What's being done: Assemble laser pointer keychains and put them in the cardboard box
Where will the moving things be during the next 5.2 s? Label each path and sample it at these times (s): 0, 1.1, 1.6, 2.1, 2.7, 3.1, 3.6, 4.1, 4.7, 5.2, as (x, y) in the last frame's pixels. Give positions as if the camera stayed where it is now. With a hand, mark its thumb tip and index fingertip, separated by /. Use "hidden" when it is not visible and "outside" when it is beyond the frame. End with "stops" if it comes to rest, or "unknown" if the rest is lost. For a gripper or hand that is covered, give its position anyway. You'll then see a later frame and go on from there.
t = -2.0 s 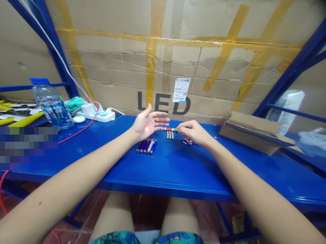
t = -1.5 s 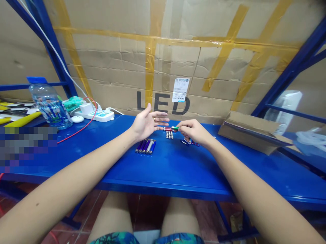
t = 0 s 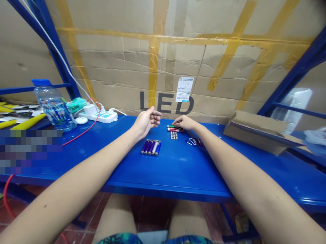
blue laser pointer: (158, 148) (158, 148) (158, 148) (158, 148) (158, 148) (159, 149) (167, 148) (193, 130) (188, 131) (187, 133)
right hand: (175, 126)/(172, 126) (188, 115)/(187, 115) (190, 116)/(188, 116) (191, 116)/(189, 116) (159, 145)/(170, 149) (162, 144)/(164, 148) (169, 153)/(175, 154) (197, 135)/(196, 133) (191, 134)/(192, 133) (188, 135)/(188, 133)

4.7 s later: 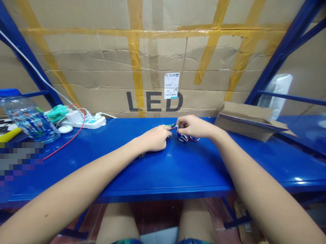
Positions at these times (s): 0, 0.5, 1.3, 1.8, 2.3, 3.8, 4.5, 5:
blue laser pointer: (178, 129) (176, 131) (168, 135) (168, 136) (171, 136) (171, 134) (169, 135) (162, 129)
left hand: (164, 138)/(170, 142) (159, 141)/(170, 145) (159, 148)/(159, 149) (166, 129)/(168, 130) (164, 132)/(167, 133) (167, 141)/(166, 144) (167, 133)/(169, 133) (160, 124)/(161, 125)
right hand: (181, 132)/(181, 131) (177, 133)/(177, 131) (171, 139)/(169, 136) (173, 140)/(168, 135) (175, 137)/(170, 134) (175, 136)/(171, 132) (173, 138)/(171, 134) (158, 131)/(160, 128)

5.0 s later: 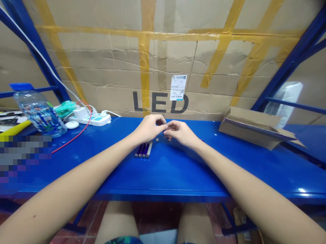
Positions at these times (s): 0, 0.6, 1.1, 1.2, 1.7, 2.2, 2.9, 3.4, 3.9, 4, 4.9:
small metal end cap: (157, 140) (157, 128) (167, 128) (167, 128) hidden hidden hidden hidden hidden hidden hidden
left hand: (166, 126)/(166, 126) (162, 119)/(165, 117) (170, 128)/(171, 130) (170, 129)/(171, 130) (169, 127)/(170, 129) (169, 131)/(170, 132) (171, 130)/(168, 136) (172, 133)/(170, 135) (171, 131)/(169, 132) (171, 132)/(168, 133) (171, 133)/(170, 134)
right hand: (164, 132)/(165, 129) (167, 129)/(167, 130) (172, 126)/(172, 127) (173, 127)/(172, 128) (173, 128)/(175, 136) (170, 134)/(176, 138) (175, 130)/(179, 138) (172, 132)/(178, 138) (174, 130)/(181, 136) (173, 131)/(178, 137) (173, 132)/(177, 138)

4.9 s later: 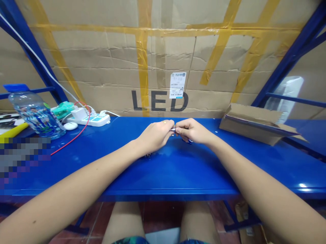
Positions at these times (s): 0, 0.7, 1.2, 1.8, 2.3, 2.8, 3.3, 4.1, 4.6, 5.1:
blue laser pointer: (173, 129) (173, 128) (168, 124) (168, 125) (165, 125) (166, 125) (171, 124) (164, 121) (170, 129) (171, 131)
blue carabiner clip: hidden hidden (188, 138) (176, 136) (177, 126) (174, 126) (175, 125) (173, 123) (183, 145) hidden
left hand: (172, 131)/(171, 132) (172, 131)/(169, 134) (169, 125)/(170, 125) (172, 127)/(172, 126) (171, 126)/(168, 129) (171, 127)/(168, 131) (171, 124)/(170, 124) (169, 120)/(165, 124) (175, 127)/(171, 134) (150, 99)/(167, 109)
right hand: (174, 130)/(178, 136) (175, 130)/(183, 136) (185, 135)/(187, 137) (175, 135)/(177, 136) (174, 123)/(179, 127) (174, 126)/(178, 126) (176, 124)/(179, 127) (172, 128)/(171, 126) (169, 135)/(168, 140) (169, 136)/(173, 140)

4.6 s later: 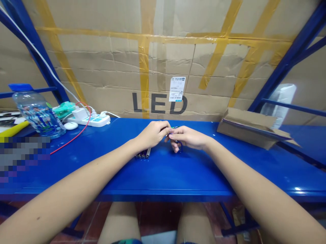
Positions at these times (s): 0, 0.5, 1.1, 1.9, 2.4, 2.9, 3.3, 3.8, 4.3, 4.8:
blue carabiner clip: (181, 146) hidden hidden hidden hidden hidden hidden (188, 143) (190, 143) hidden
left hand: (173, 129)/(170, 136) (150, 102)/(166, 112) (149, 101)/(169, 116) (150, 102)/(168, 118) stops
right hand: (168, 137)/(166, 142) (167, 138)/(171, 142) (168, 140)/(179, 144) (169, 141)/(175, 145) (169, 141)/(180, 145) (169, 141)/(180, 146) (169, 141)/(180, 145) (169, 138)/(171, 142) (170, 135)/(171, 139) (169, 135)/(171, 138)

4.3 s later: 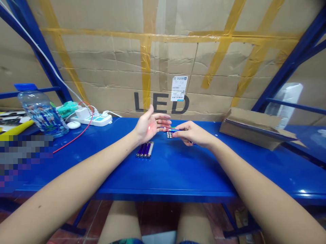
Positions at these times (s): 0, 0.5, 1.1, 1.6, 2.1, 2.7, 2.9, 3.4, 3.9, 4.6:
blue laser pointer: (174, 131) (173, 131) (173, 129) (175, 117) (168, 125) stops
left hand: (152, 102)/(170, 118) (152, 101)/(170, 118) (155, 104)/(169, 119) (155, 122)/(152, 128) (149, 127)/(150, 130) (150, 127)/(150, 130) unknown
right hand: (172, 135)/(172, 138) (171, 134)/(173, 138) (171, 133)/(173, 137) (173, 118)/(176, 121) (167, 125)/(168, 126) (169, 124)/(168, 126) (169, 123)/(168, 126) (173, 119)/(172, 122) (156, 150)/(150, 149) (175, 132)/(176, 137)

